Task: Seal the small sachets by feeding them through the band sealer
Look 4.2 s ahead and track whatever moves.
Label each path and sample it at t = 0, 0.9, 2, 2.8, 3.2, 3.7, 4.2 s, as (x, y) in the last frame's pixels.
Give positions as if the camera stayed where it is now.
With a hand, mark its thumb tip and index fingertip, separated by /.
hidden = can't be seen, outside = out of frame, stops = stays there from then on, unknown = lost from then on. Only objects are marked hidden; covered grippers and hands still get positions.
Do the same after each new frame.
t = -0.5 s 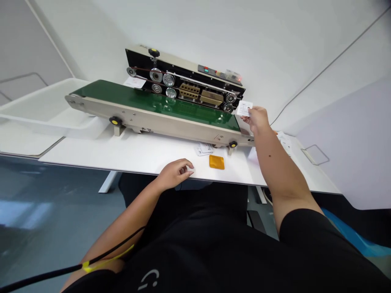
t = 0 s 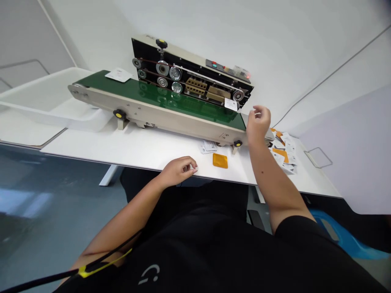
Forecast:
orange sachet: (220, 161) (204, 174) (245, 106) (218, 100) stops
white printed sachet: (210, 146) (210, 146) (210, 146) (206, 150) (198, 156) (201, 160) (201, 155)
white printed sachet: (205, 150) (205, 150) (205, 150) (205, 156) (191, 161) (195, 164) (184, 155)
left hand: (196, 170)/(194, 170) (198, 173)/(195, 171) (193, 165)/(192, 166) (195, 167)/(192, 168) (197, 166)/(195, 160) (196, 168)/(199, 155) (191, 158)/(188, 154)
right hand: (249, 112)/(249, 112) (207, 170)/(207, 165) (247, 109)/(252, 108) (203, 156)/(204, 146) (197, 164)/(194, 155) (200, 172)/(197, 154) (209, 154)/(208, 153)

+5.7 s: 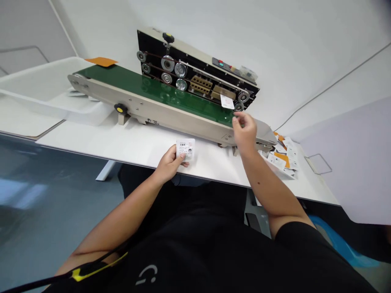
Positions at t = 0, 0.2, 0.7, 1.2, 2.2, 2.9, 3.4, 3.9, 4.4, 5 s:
white printed sachet: (185, 149) (188, 153) (263, 102) (248, 107) (264, 83) (264, 83) (264, 83) (264, 83) (264, 83) hidden
bunch of white and orange sachets: hidden hidden hidden hidden (290, 148) (283, 143) (281, 143) (282, 142) (299, 137) (325, 130)
left hand: (187, 153)/(187, 150) (190, 155)/(188, 150) (190, 159)/(190, 153) (191, 159)/(190, 155) (193, 158)/(191, 155) (192, 160)/(190, 158) stops
right hand: (232, 118)/(232, 116) (197, 152)/(196, 149) (263, 105)/(266, 110) (245, 111)/(251, 111) (293, 154)/(297, 159) (280, 142)/(290, 145) (274, 144)/(284, 142) (273, 147)/(283, 144) unknown

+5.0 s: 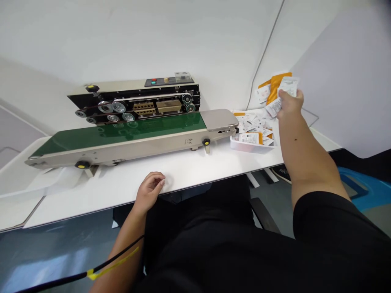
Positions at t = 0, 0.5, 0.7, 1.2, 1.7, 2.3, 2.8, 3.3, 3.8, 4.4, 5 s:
bunch of white and orange sachets: (278, 91) (183, 162) (177, 174) (179, 173) (177, 174) (177, 172) (175, 171) stops
white printed sachet: hidden hidden hidden hidden (177, 179) (169, 179) (198, 105) (184, 111) (162, 115) stops
orange sachet: hidden hidden hidden hidden hidden (164, 192) (165, 191) (165, 191) (163, 190) (166, 179) (169, 179)
left hand: (164, 180)/(164, 180) (166, 183)/(163, 172) (176, 188)/(170, 169) (179, 190)/(176, 171) (170, 184)/(173, 182) (158, 178)/(159, 178) (163, 181)/(164, 175) (163, 182)/(164, 176) (159, 179)/(160, 174) (164, 187)/(163, 175) (163, 181)/(162, 185)
right hand: (278, 93)/(289, 87) (194, 162)/(190, 159) (181, 178)/(176, 181) (181, 190)/(172, 177) (181, 185)/(172, 173) (176, 180)/(170, 170) (203, 112)/(201, 111) (188, 114)/(190, 109) (166, 189)/(159, 181) (173, 174)/(169, 175) (172, 175)/(170, 172)

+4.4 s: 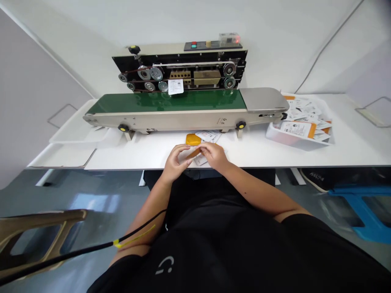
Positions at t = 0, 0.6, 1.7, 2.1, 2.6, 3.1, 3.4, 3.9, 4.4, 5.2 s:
orange sachet: (193, 153) (195, 153) (195, 162) (196, 159) (201, 131) (239, 77) (227, 79) (95, 95) stops
left hand: (191, 159)/(190, 149) (189, 154)/(187, 158) (190, 158)/(188, 162) (189, 157)/(186, 161) (185, 156)/(185, 148) (185, 155)/(187, 151) (188, 157)/(189, 155) (189, 158)/(191, 159) (191, 149)/(192, 138) (186, 143)/(189, 140)
right hand: (200, 149)/(195, 150) (199, 150)/(196, 146) (193, 161)/(197, 163) (194, 159)/(200, 160) (205, 132)/(208, 131) (251, 80)/(251, 76) (235, 84)/(231, 81) (220, 87)/(222, 87) (202, 165)/(197, 155) (202, 165)/(197, 157)

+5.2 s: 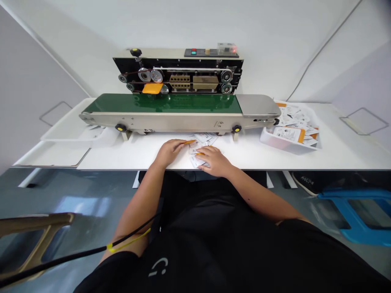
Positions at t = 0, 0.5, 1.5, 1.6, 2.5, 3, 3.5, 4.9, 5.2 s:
orange sachet: (189, 142) (182, 145) (180, 144) (181, 132) (220, 85) (109, 92) stops
white printed sachet: hidden hidden hidden (195, 143) (195, 143) (194, 144) (192, 145) (184, 142) (178, 141)
left hand: (184, 145)/(186, 142) (177, 140)/(177, 143) (177, 142)/(176, 142) (179, 143)/(177, 137) (181, 144)/(180, 136) (189, 150)/(188, 141) (192, 154)/(191, 138) (176, 142)/(175, 145) (169, 140)/(166, 146)
right hand: (199, 167)/(194, 159) (200, 155)/(197, 149) (189, 141)/(189, 144) (195, 127)/(194, 130) (231, 88)/(235, 86) (205, 141)/(203, 140) (197, 154)/(195, 143) (191, 147)/(189, 136) (188, 140)/(186, 141)

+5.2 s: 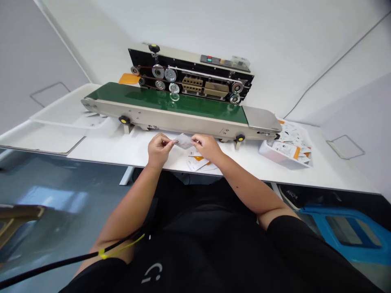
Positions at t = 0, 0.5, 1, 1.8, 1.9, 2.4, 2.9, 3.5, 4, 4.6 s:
white printed sachet: (184, 142) (244, 99) (193, 93) (193, 93) (193, 93) (193, 93) (193, 93) (193, 93) (193, 93) hidden
white printed sachet: (194, 152) (194, 152) (196, 151) (190, 146) (191, 146) (193, 146) (197, 153) (249, 101) (232, 98) (209, 95)
left hand: (175, 139)/(170, 145) (188, 150)/(185, 147) (194, 158)/(195, 144) (182, 143)/(182, 143) (181, 143)/(182, 143) (186, 148)/(187, 147) (192, 160)/(191, 152) (191, 157)/(193, 146) (191, 157)/(192, 151) (192, 158)/(194, 151)
right hand: (193, 142)/(190, 143) (250, 103)/(254, 100) (237, 108)/(235, 108) (201, 159)/(199, 142) (201, 158)/(200, 141) (203, 157)/(199, 143) (200, 152)/(199, 145) (254, 103)/(258, 100) (237, 104)/(238, 100) (225, 104)/(227, 101)

